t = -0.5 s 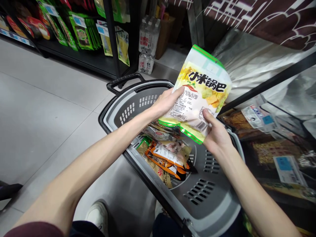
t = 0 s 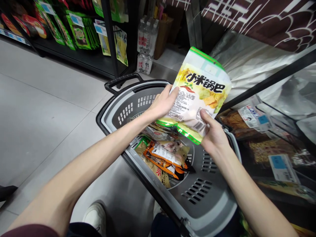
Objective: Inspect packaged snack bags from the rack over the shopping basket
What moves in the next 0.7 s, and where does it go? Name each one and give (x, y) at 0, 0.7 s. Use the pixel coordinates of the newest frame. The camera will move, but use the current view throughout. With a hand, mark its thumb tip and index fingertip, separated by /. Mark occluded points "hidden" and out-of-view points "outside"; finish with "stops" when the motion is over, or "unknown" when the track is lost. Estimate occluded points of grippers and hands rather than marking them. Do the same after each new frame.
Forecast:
green and yellow millet crisp bag: (196, 97) (207, 98)
left hand: (183, 88)/(181, 86) (187, 113)/(200, 97)
right hand: (201, 110)/(198, 105) (223, 105)/(214, 99)

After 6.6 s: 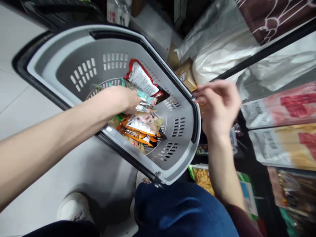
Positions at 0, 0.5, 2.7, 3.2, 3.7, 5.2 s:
red and black noodle snack bag: (145, 81) (140, 84) (163, 56) (174, 46) (174, 50) (175, 51)
left hand: (137, 113)/(135, 108) (144, 113)/(134, 109) (159, 44)/(152, 47) (158, 35)/(143, 64) (159, 48)/(145, 65) (161, 57)/(152, 61)
right hand: (202, 93)/(202, 91) (150, 101)/(151, 91) (192, 58)/(193, 40) (180, 70)/(172, 61) (182, 70)/(173, 61) (180, 71)/(175, 65)

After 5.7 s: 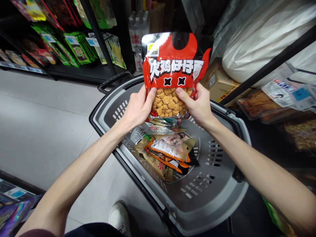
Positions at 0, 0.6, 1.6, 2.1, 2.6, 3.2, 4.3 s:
red and black noodle snack bag: (173, 76) (177, 79) (174, 86) (178, 82) (179, 72) (182, 57) (182, 80)
left hand: (158, 90)/(157, 90) (170, 101)/(161, 68) (157, 107)/(183, 94) (158, 105)/(178, 83) unknown
right hand: (180, 91)/(180, 83) (184, 87)/(179, 82) (187, 84)/(183, 80) (198, 81)/(180, 74) (168, 97)/(160, 109) (195, 81)/(185, 82) (209, 77)/(195, 80)

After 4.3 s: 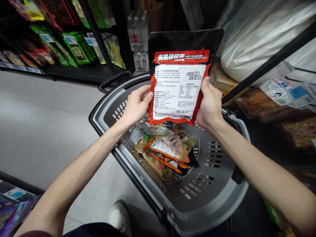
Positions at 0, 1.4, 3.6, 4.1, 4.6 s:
red and black noodle snack bag: (181, 79) (181, 80) hidden hidden (175, 110)

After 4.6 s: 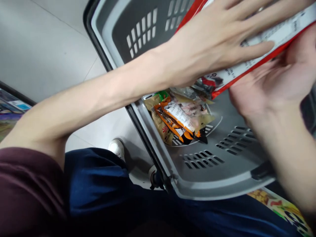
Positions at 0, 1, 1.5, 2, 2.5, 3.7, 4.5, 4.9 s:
left hand: (284, 46)/(239, 57) (227, 69)/(286, 60) (237, 71)/(287, 58) (242, 73)/(282, 71) (247, 74)/(279, 71) (271, 55)/outside (295, 53)/outside unknown
right hand: (315, 23)/outside outside outside unknown

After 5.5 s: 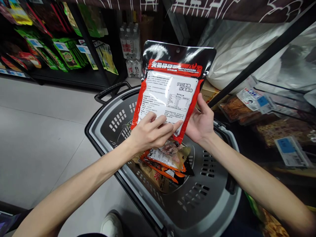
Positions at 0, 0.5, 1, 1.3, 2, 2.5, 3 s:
red and black noodle snack bag: (171, 92) (170, 94) (171, 94) (171, 93) (172, 94) (175, 97) (185, 90)
left hand: (169, 126)/(186, 124) (169, 127)/(189, 123) (171, 128)/(190, 124) (168, 128)/(191, 124) (169, 128)/(191, 125) (172, 119)/(167, 96) (154, 106)/(150, 100)
right hand: (200, 93)/(182, 94) (200, 93)/(183, 95) (193, 98)/(186, 100) (192, 99)/(186, 101) (192, 101)/(186, 102) (194, 99)/(182, 97) (194, 95)/(187, 92)

